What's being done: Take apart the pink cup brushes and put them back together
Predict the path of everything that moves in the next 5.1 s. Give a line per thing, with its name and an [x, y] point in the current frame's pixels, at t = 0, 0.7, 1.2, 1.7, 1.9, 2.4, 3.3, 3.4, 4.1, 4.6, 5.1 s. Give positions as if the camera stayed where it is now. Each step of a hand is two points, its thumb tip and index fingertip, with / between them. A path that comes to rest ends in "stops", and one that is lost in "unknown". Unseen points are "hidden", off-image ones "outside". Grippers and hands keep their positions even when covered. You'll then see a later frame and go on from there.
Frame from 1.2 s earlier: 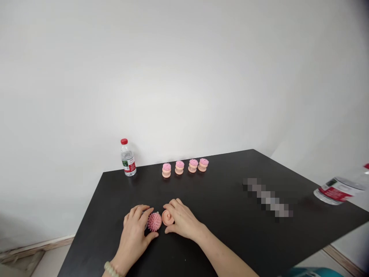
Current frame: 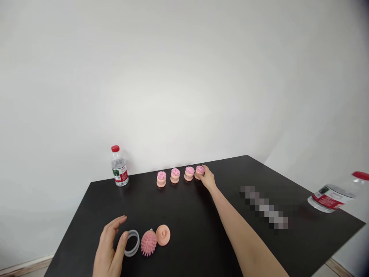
pink bristle brush head: [200, 170] [172, 253] [168, 269] [163, 255] [166, 259] [167, 276] [208, 219] [208, 219] [208, 227] stops
clear plastic cylinder: [198, 175] [160, 270] outside [151, 266] [153, 270] outside outside outside [161, 275] [163, 274] [164, 276]
peach round cap: [197, 177] outside outside [143, 273] outside outside outside outside [175, 276] outside outside
left hand: [125, 229]/[124, 219] [170, 270]/[158, 249] [162, 275]/[156, 263] [155, 266]/[153, 256] [156, 267]/[155, 257] outside/[153, 276] outside/[160, 261] outside/[161, 259] outside/[169, 253] [165, 272]/[167, 242] [165, 262]/[167, 268]
right hand: [198, 170]/[201, 165] [169, 269]/[166, 226] outside/[159, 254] outside/[163, 228] outside/[163, 232] outside/[161, 253] [206, 227]/[202, 207] [206, 227]/[204, 203] outside/[167, 262] outside/[169, 263] outside

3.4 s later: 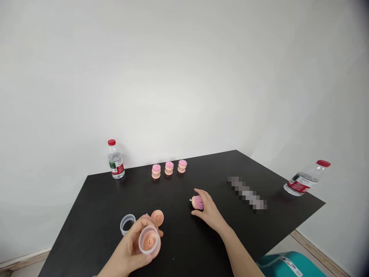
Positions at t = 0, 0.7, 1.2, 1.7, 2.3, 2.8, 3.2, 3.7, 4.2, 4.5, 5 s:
clear plastic cylinder: [149, 240] [156, 241] [157, 242] [158, 243] [178, 229] [183, 210] [186, 208] [181, 209] stops
peach round cap: [149, 243] [167, 241] [165, 247] [172, 252] [187, 209] [190, 208] stops
pink bristle brush head: [182, 163] [182, 163] [182, 163] [182, 163] [182, 163] [182, 163] [182, 163] [182, 163] [183, 168] [172, 206] [171, 213]
clear plastic cylinder: [182, 168] [182, 168] [182, 168] [182, 168] [182, 168] [182, 168] [182, 168] [182, 168] [180, 172] [165, 218] [162, 222]
peach round cap: [182, 170] [182, 170] [182, 170] [182, 170] [182, 170] [182, 170] [182, 170] [182, 170] [178, 175] [161, 225] [158, 229]
left hand: [153, 255]/[155, 232] [162, 252]/[163, 227] [159, 243]/[161, 221] [159, 235]/[161, 240] [170, 231]/[177, 217] [181, 213]/[180, 201] [185, 216]/[183, 196] [199, 251]/[194, 231] [175, 234]/[178, 221] [172, 230]/[160, 212] [166, 225]/[163, 221]
right hand: [196, 210]/[194, 191] [160, 256]/[161, 234] [163, 267]/[162, 234] [171, 257]/[167, 245] [189, 211]/[189, 212] [192, 214]/[191, 211] [199, 215]/[193, 197] [185, 170]/[185, 160] [179, 171]/[180, 167] [170, 217]/[172, 206] [166, 228]/[164, 207]

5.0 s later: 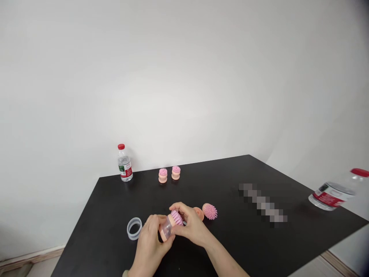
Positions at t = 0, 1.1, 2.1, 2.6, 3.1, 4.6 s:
pink bristle brush head: [176, 219] [178, 220] [202, 190] [203, 183] [201, 185] [201, 185]
clear plastic cylinder: [167, 228] [168, 228] [168, 248] [170, 237] [166, 224] hidden
peach round cap: [164, 234] [163, 234] [163, 257] [172, 244] [174, 230] [207, 186]
left hand: [171, 231]/[168, 226] [175, 233]/[169, 226] [161, 248]/[175, 239] [169, 257]/[173, 229] [170, 230]/[167, 215] unknown
right hand: [171, 234]/[169, 212] [173, 245]/[170, 208] [196, 195]/[199, 184] [202, 191]/[201, 179] [184, 220]/[182, 205] [200, 186]/[200, 183]

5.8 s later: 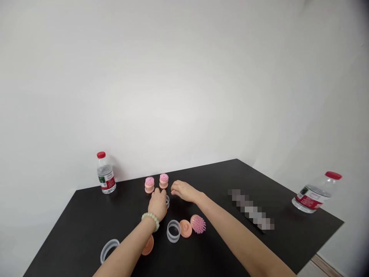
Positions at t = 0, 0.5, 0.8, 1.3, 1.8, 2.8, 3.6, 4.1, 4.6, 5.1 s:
pink bristle brush head: [164, 178] [164, 178] [164, 178] [164, 178] [161, 180] [143, 247] [142, 250] [142, 255] [157, 222] [142, 209]
clear plastic cylinder: [164, 183] [164, 183] [164, 183] [164, 183] [162, 185] [134, 259] [133, 260] [133, 263] outside [108, 257]
peach round cap: [164, 186] [164, 186] [164, 186] [164, 186] [162, 187] [128, 267] [127, 268] [125, 269] outside [117, 266]
left hand: [168, 202]/[166, 194] [173, 200]/[170, 192] [174, 200]/[172, 192] [162, 225]/[166, 204] [143, 256]/[150, 245] [138, 261]/[133, 252] [139, 260]/[133, 252] [142, 270]/[132, 258] outside outside/[109, 244]
right hand: [171, 197]/[170, 192] [171, 195]/[170, 190] [176, 190]/[175, 190] [182, 194]/[177, 188] [155, 181]/[156, 176] [132, 272]/[135, 244] outside/[134, 233] outside/[132, 250] [151, 235]/[154, 215] [140, 219]/[140, 205]

